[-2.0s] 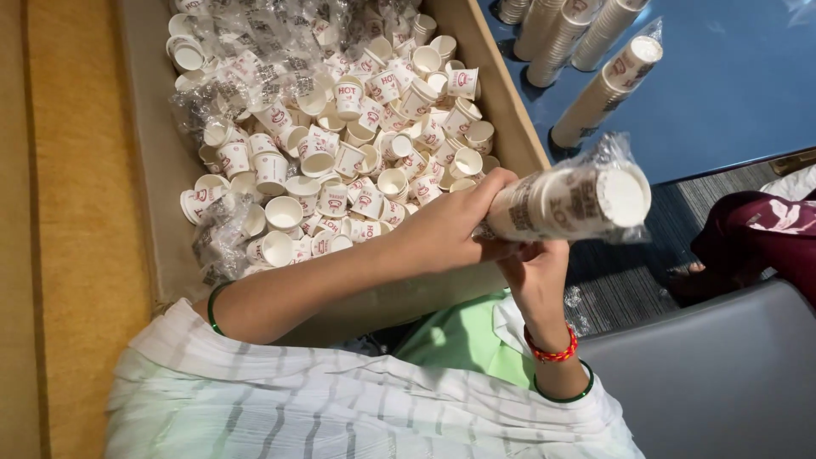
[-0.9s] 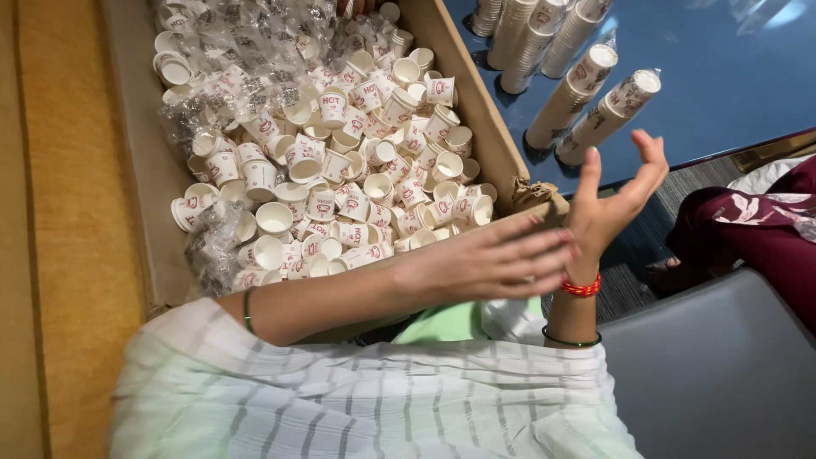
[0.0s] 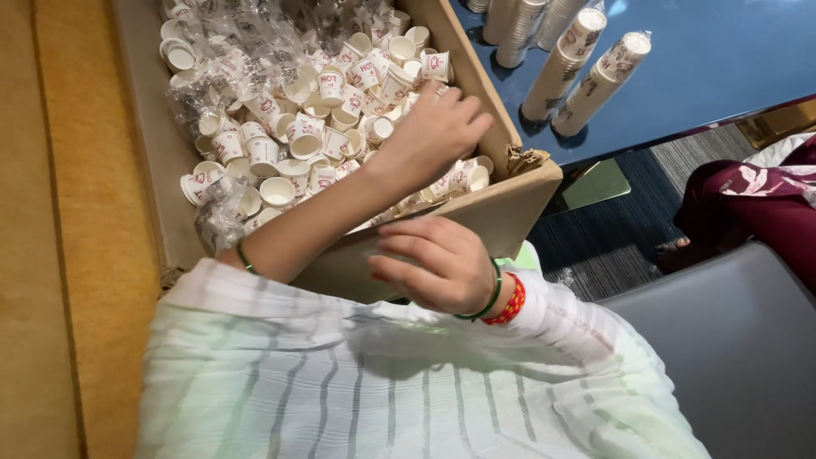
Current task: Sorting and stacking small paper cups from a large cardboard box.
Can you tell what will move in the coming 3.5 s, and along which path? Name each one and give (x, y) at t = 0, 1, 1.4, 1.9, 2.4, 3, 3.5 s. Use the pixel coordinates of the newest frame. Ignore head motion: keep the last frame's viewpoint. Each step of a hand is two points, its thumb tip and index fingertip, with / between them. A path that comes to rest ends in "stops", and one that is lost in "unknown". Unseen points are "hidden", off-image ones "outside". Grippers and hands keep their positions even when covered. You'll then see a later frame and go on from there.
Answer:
unwrapped stack of paper cups: hidden hidden hidden hidden (460, 34) (380, 46) (396, 73)
left hand: (470, 138)/(475, 124) (376, 108)/(373, 92) (396, 85)/(377, 87) (426, 122)/(453, 81) (461, 159)/(476, 124) (406, 62)/(383, 28) (410, 99)/(388, 34)
right hand: (382, 272)/(373, 256) (471, 59)/(474, 41) (439, 107)/(433, 72) (395, 108)/(389, 89) (467, 39)/(480, 20) (415, 46)/(421, 36) (450, 66)/(445, 23)

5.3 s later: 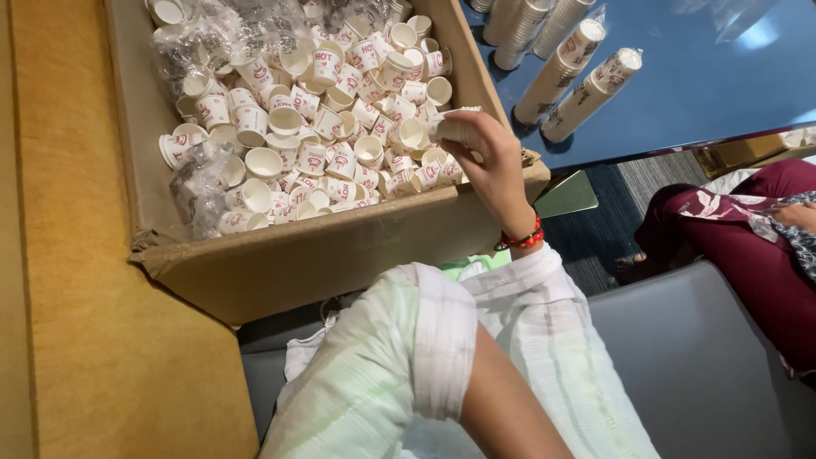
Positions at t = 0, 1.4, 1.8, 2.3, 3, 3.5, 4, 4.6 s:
unwrapped stack of paper cups: (456, 125) (369, 108) (375, 96) (365, 86) (366, 72) (389, 93) (377, 124) (344, 155)
right hand: (443, 148)/(450, 118) (407, 143)/(385, 103) (408, 70)/(398, 50) (422, 75)/(415, 42) (398, 77)/(409, 48) (433, 48)/(425, 41) (407, 113)/(415, 102) (406, 177)/(399, 163)

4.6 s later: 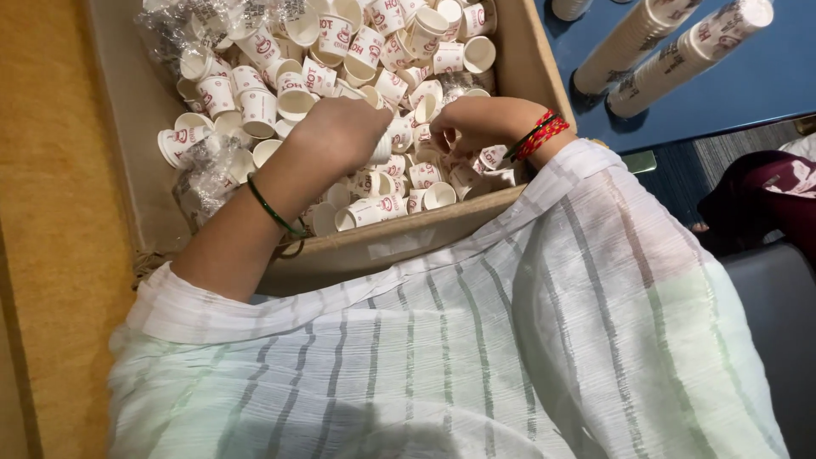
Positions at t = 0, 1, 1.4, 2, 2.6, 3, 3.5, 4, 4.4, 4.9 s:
unwrapped stack of paper cups: (381, 143) (461, 119) (480, 135) (477, 119) (447, 108) (471, 113) (480, 144) (507, 112) (584, 51) (543, 73)
left hand: (372, 146)/(371, 126) (432, 139)/(464, 87) (466, 162)/(492, 88) (457, 151)/(495, 88) (420, 128)/(451, 55) (468, 161)/(469, 66) (454, 113)/(462, 105) (426, 176)/(437, 172) (466, 85)/(468, 96) (474, 96)/(499, 100)
right hand: (450, 166)/(442, 147) (492, 173)/(485, 158) (528, 147)/(513, 95) (585, 158)/(570, 121) (480, 182)/(474, 170) (518, 107)/(519, 87) (479, 173)/(472, 115) (501, 143)/(517, 84) (586, 59)/(573, 47) (520, 116)/(561, 27)

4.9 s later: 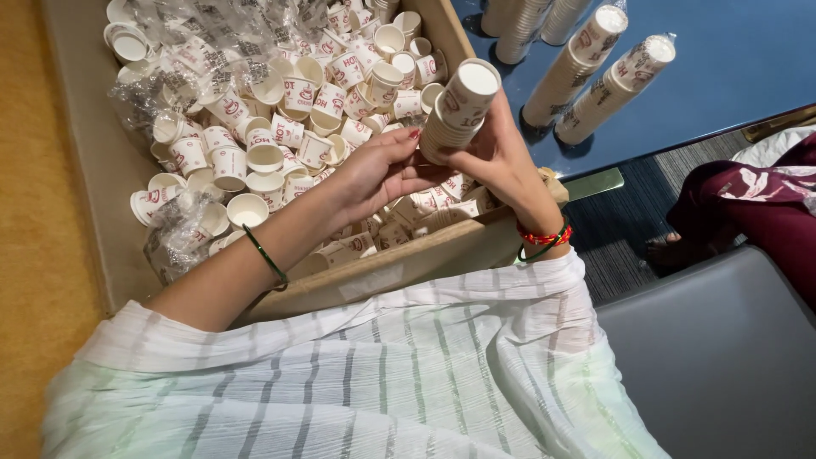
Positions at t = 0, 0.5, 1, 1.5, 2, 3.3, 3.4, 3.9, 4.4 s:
unwrapped stack of paper cups: (458, 112) (446, 119) (450, 112) (446, 136) (455, 148) (510, 103) (501, 110) (482, 116) (472, 125)
white paper cup with red print: hidden hidden hidden hidden hidden (396, 125) (403, 131) (394, 123) (405, 143)
left hand: (410, 138)/(433, 139) (351, 218)/(368, 206) (371, 179)/(375, 152) (400, 175)/(398, 147) (413, 152)/(408, 143) (412, 120)/(405, 119) (413, 119)/(412, 124) (393, 99)/(401, 118) (398, 118)/(421, 123)
right hand: (446, 149)/(465, 75) (437, 157)/(456, 112) (443, 159)/(447, 101) (437, 181)/(440, 107) (421, 188)/(428, 126) (462, 127)/(487, 84) (457, 131)/(482, 85) (442, 148)/(459, 99) (433, 160)/(435, 110)

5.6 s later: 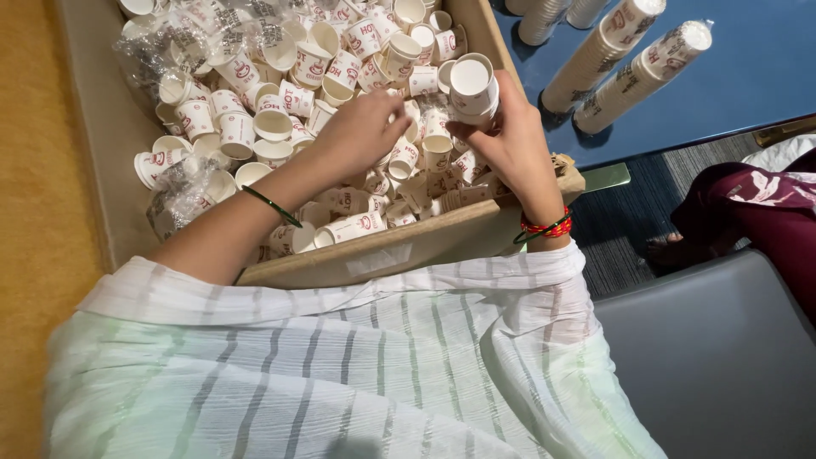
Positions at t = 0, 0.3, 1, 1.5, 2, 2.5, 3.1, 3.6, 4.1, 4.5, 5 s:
unwrapped stack of paper cups: (473, 91) (472, 89) (496, 92) (483, 89) (471, 100) (450, 103) (495, 66) (458, 88) (445, 97) (446, 91) (436, 106)
left hand: (401, 120)/(394, 120) (362, 178)/(379, 173) (424, 115)/(433, 109) (359, 177)/(362, 163) (398, 104)/(393, 69) (437, 74)/(438, 23) (359, 157)/(366, 144) (418, 59)/(404, 8) (442, 90)/(446, 33) (348, 160)/(350, 149) (380, 141)/(370, 121)
right hand: (450, 125)/(473, 87) (450, 124)/(473, 86) (456, 132)/(467, 80) (445, 142)/(458, 93) (447, 152)/(452, 104) (442, 157)/(443, 105) (455, 127)/(472, 73) (441, 148)/(447, 94) (440, 165)/(440, 111) (441, 158)/(443, 102) (439, 168)/(438, 111)

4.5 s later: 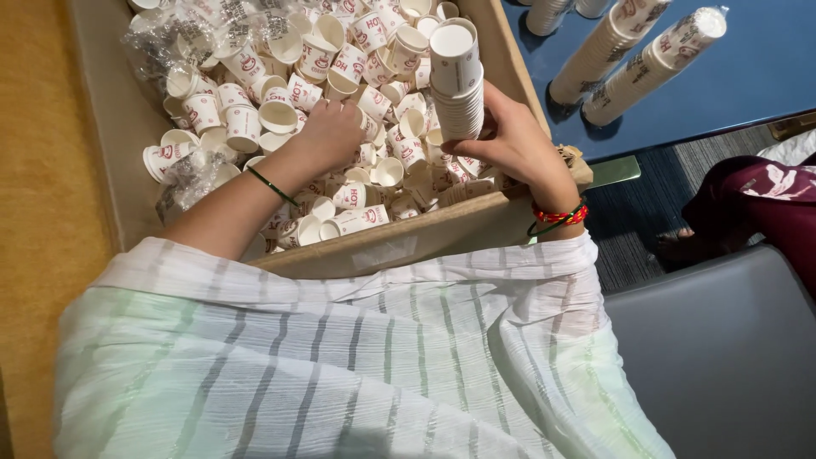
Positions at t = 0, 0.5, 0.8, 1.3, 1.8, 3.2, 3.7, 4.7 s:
unwrapped stack of paper cups: (456, 80) (446, 96) (443, 102) (447, 97) (451, 91) (527, 29) (626, 89) (640, 100)
white paper cup with red print: hidden hidden (413, 19) (423, 1) (426, 9) hidden hidden hidden
left hand: (357, 152)/(359, 140) (389, 132)/(379, 112) (413, 45)/(371, 39) (418, 45)/(406, 8) (429, 67)/(430, 19) (395, 77)/(391, 71) (332, 158)/(344, 133) (473, 128)/(478, 118)
right hand: (450, 150)/(453, 91) (449, 160)/(448, 101) (450, 161)/(446, 107) (451, 155)/(450, 103) (452, 147)/(461, 99) (476, 101)/(505, 42) (573, 133)/(606, 105) (481, 180)/(524, 122)

